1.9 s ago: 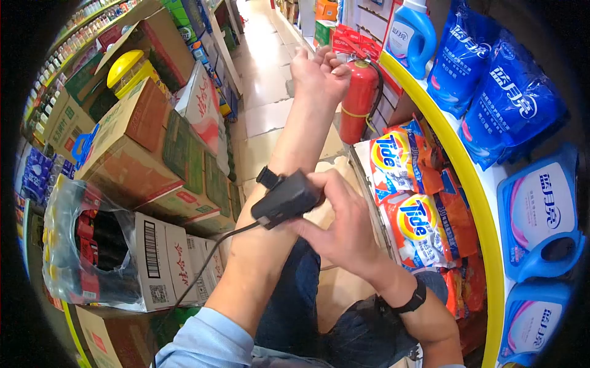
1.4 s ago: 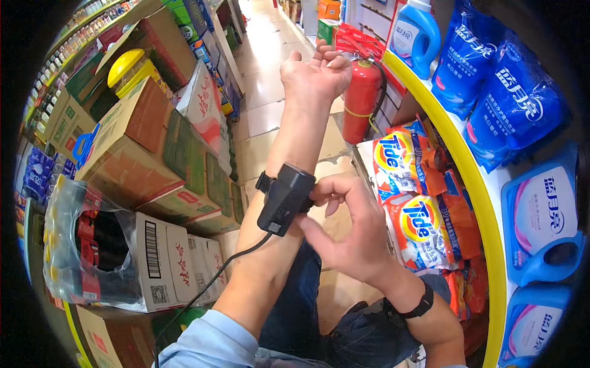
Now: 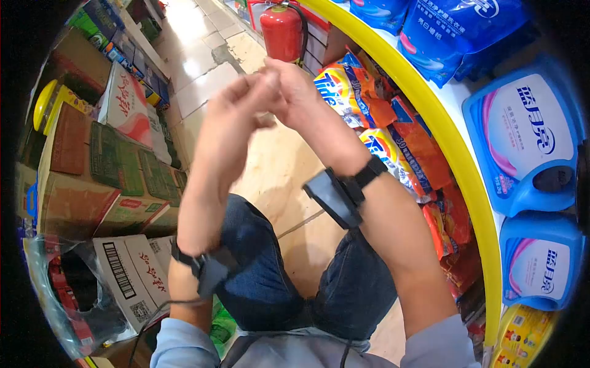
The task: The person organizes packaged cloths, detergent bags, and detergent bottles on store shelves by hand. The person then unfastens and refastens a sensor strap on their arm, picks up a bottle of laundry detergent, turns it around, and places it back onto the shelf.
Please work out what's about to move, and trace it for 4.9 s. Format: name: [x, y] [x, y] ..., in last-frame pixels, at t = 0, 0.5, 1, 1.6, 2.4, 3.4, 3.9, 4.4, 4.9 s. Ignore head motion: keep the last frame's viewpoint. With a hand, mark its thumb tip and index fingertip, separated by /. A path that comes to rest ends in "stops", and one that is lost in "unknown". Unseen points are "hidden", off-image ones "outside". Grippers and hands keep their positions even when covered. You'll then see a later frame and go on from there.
left hand: [269, 75]/[279, 84] [315, 192]/[311, 165] [329, 194]/[341, 176] [337, 207]/[349, 190] [353, 217]/[338, 222] [343, 226]/[349, 217] [356, 217]/[357, 207] [358, 202]/[364, 195] [358, 202]/[370, 195]
right hand: [266, 58]/[260, 69] [244, 108]/[256, 106] [278, 151]/[277, 149] [253, 198]/[240, 196] [253, 246]/[252, 234] [265, 183]/[262, 175] [226, 138]/[230, 131] [315, 212]/[311, 202] [294, 186]/[288, 181]

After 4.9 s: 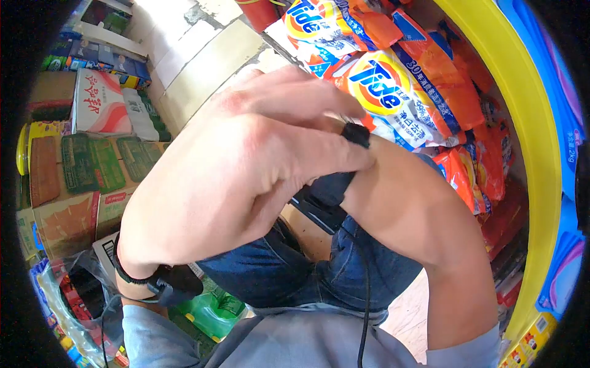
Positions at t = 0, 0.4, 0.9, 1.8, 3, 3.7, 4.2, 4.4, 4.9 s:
left hand: [328, 167]/[352, 151] [193, 82]/[226, 79] [243, 104]/[283, 74] [308, 191]/[310, 138] [359, 110]/[312, 89] [304, 122]/[266, 67] [387, 158]/[335, 104] [385, 168]/[346, 112] outside
right hand: [246, 145]/[242, 138] [182, 66]/[184, 68] outside outside [231, 54]/[234, 51] [259, 21]/[267, 27] outside outside outside

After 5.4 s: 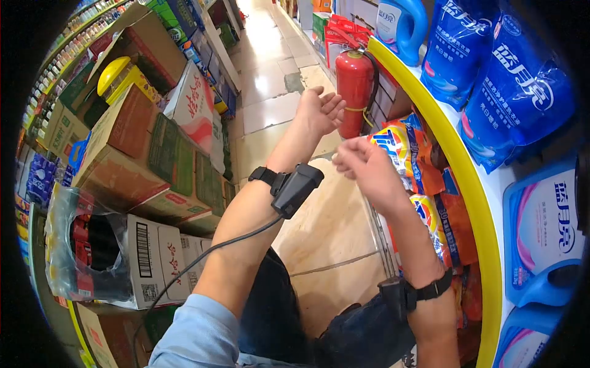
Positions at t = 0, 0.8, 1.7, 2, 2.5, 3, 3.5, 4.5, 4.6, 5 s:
left hand: [321, 87]/[333, 93] [273, 85]/[295, 85] [343, 131]/[330, 138] [342, 121]/[332, 129] [296, 81]/[318, 88] [320, 82]/[329, 98] [361, 136]/[351, 141] [414, 36]/[406, 33] [418, 35]/[408, 29] [420, 27]/[410, 32]
right hand: [337, 150]/[335, 154] [271, 214]/[285, 194] [273, 211]/[284, 203] [318, 169]/[323, 167] [281, 209]/[291, 187] [287, 210]/[291, 190] [342, 233]/[349, 220] [386, 209]/[400, 201] [383, 207]/[396, 198] [378, 210]/[389, 201]

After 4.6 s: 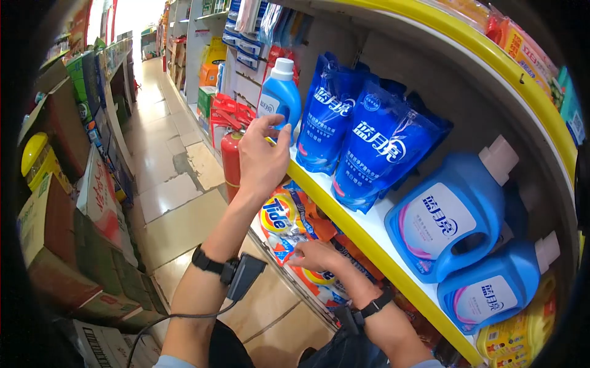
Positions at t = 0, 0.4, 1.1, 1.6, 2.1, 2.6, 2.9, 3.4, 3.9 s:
small blue laundry detergent bottle with white cap: [278, 103] [275, 104] [247, 215] [267, 214] [252, 217] [255, 217] [266, 214] [273, 213] [272, 214]
left hand: [293, 127]/[285, 121] [294, 114]/[286, 119] [279, 230]/[284, 234] [212, 244]/[248, 226] [223, 235]/[251, 225] [218, 233]/[246, 221] stops
right hand: [290, 264]/[298, 254] [287, 268]/[293, 258] [260, 259]/[250, 226] [302, 227]/[265, 217] [293, 228]/[266, 226] [295, 225]/[272, 219] [296, 224]/[276, 210] [295, 223]/[267, 214] [290, 224]/[264, 217]

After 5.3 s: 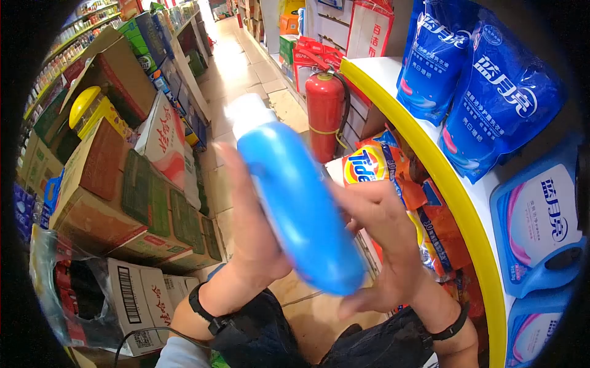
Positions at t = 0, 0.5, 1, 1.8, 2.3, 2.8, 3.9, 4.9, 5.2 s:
small blue laundry detergent bottle with white cap: [300, 202] [260, 214] [253, 220] [254, 220] [328, 194] [343, 176] [386, 36] [373, 40] [373, 40]
left hand: [242, 163]/[313, 168] [290, 180]/[337, 203] [300, 193]/[335, 203] [283, 186]/[337, 192] [350, 175]/[317, 151] [380, 195]/[331, 136] [408, 50]/[367, 5] [329, 127]/[328, 127] [324, 129]/[326, 130]
right hand: [322, 298]/[334, 196] [318, 282]/[307, 276] [298, 304]/[297, 290] [302, 300]/[303, 280] [347, 197]/[339, 187] [343, 209]/[343, 179] [315, 247]/[324, 221] [319, 242]/[324, 222] [324, 244]/[324, 225]

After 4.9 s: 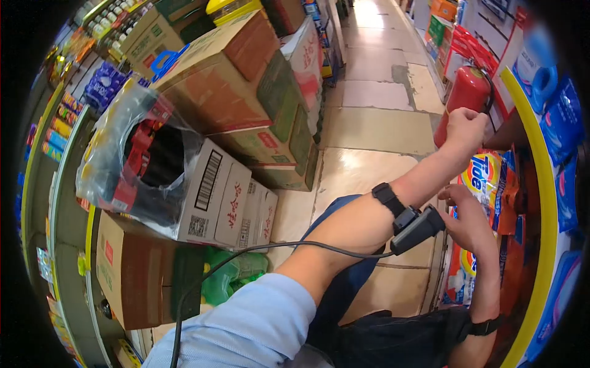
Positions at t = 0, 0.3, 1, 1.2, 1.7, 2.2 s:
left hand: [482, 118]/[479, 118] [477, 117]/[475, 120] [482, 129]/[475, 126] [482, 129]/[475, 127] [482, 134]/[477, 131] [494, 136]/[486, 134]
right hand: [436, 212]/[445, 197] [437, 217]/[443, 200] [447, 219]/[440, 190] [444, 219]/[436, 191] [441, 217]/[434, 193] [463, 230]/[461, 206]

